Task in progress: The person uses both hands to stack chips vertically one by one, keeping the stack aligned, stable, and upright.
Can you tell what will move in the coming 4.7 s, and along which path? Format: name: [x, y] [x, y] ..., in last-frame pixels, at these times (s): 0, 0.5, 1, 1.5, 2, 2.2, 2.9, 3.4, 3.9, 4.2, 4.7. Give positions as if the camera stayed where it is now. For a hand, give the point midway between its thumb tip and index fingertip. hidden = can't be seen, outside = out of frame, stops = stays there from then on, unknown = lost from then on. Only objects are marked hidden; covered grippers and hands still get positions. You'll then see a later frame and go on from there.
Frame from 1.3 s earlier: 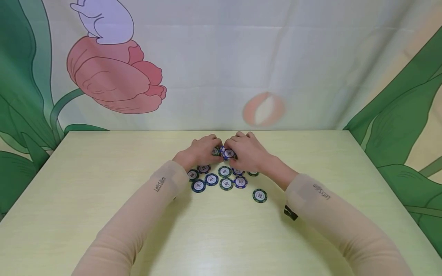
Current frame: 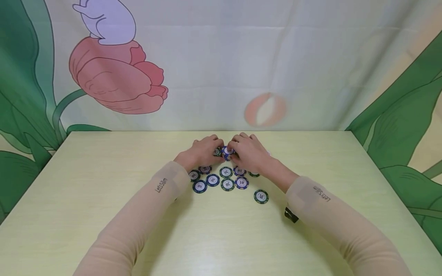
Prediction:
green poker chip: [254, 174] [254, 174] [254, 174] [254, 174] [254, 174] [255, 171] [255, 171] [254, 171] [245, 166] [232, 164] [221, 161]
left hand: [219, 152] [219, 152] [219, 152] [218, 152] [209, 151] stops
right hand: [224, 152] [224, 151] [227, 151] [242, 163] [247, 168] [247, 169] [248, 169] [249, 170] [239, 164] [228, 163] [218, 159]

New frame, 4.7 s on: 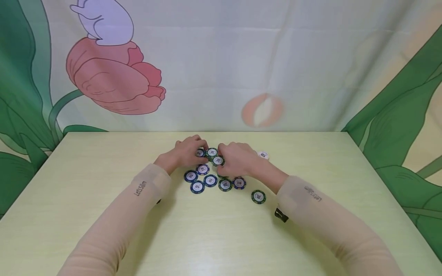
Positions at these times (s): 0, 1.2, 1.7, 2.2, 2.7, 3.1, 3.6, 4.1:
green poker chip: [218, 161] [212, 154] stops
green poker chip: [258, 197] [258, 197] [258, 197] [258, 197] [258, 197] [259, 197] [258, 189] [259, 186]
right hand: [216, 159] [212, 156] [211, 153] [213, 154] [228, 168] [247, 186] [250, 185] [252, 182]

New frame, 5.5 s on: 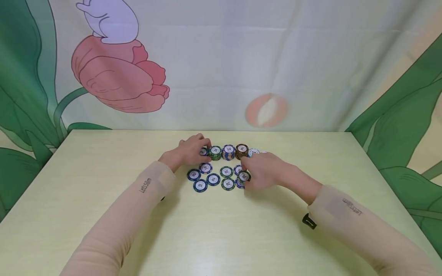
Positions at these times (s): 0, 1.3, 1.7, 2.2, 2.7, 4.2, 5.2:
green poker chip: [244, 176] [216, 155] [215, 152] stops
right hand: [239, 173] [215, 156] [213, 152] [214, 153] [214, 152] [235, 167] [235, 167]

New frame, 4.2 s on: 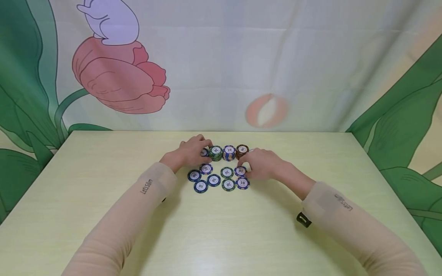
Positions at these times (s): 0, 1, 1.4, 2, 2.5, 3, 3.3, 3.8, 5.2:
purple poker chip: [240, 171] [240, 171] [242, 172] [239, 165] [235, 156] [230, 154] [230, 151] stops
left hand: [209, 152] [209, 152] [209, 152] [213, 152] [218, 152] stops
right hand: [236, 168] [235, 168] [236, 168] [235, 163] [232, 156] [229, 155] [229, 153] [228, 152] [236, 176]

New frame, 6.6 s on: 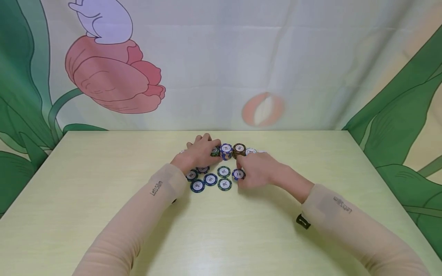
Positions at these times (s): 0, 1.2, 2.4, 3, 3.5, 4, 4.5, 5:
purple poker chip: [238, 175] [228, 152] [226, 148] stops
left hand: [217, 150] [217, 150] [217, 150] [217, 150] [216, 151] [211, 150] [208, 150] [207, 152]
right hand: [233, 171] [225, 152] [224, 151] [223, 150] [225, 153] [221, 168] stops

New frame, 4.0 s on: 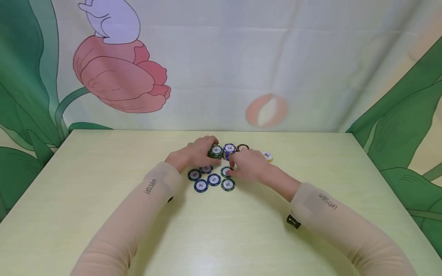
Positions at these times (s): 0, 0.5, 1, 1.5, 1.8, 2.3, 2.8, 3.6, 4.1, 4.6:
green poker chip: [227, 172] [227, 172] [226, 172] [226, 172] [225, 171] [221, 159] [218, 156] [217, 152] stops
right hand: [224, 168] [224, 171] [224, 171] [224, 172] [223, 171] [217, 160] [215, 155] [216, 154] stops

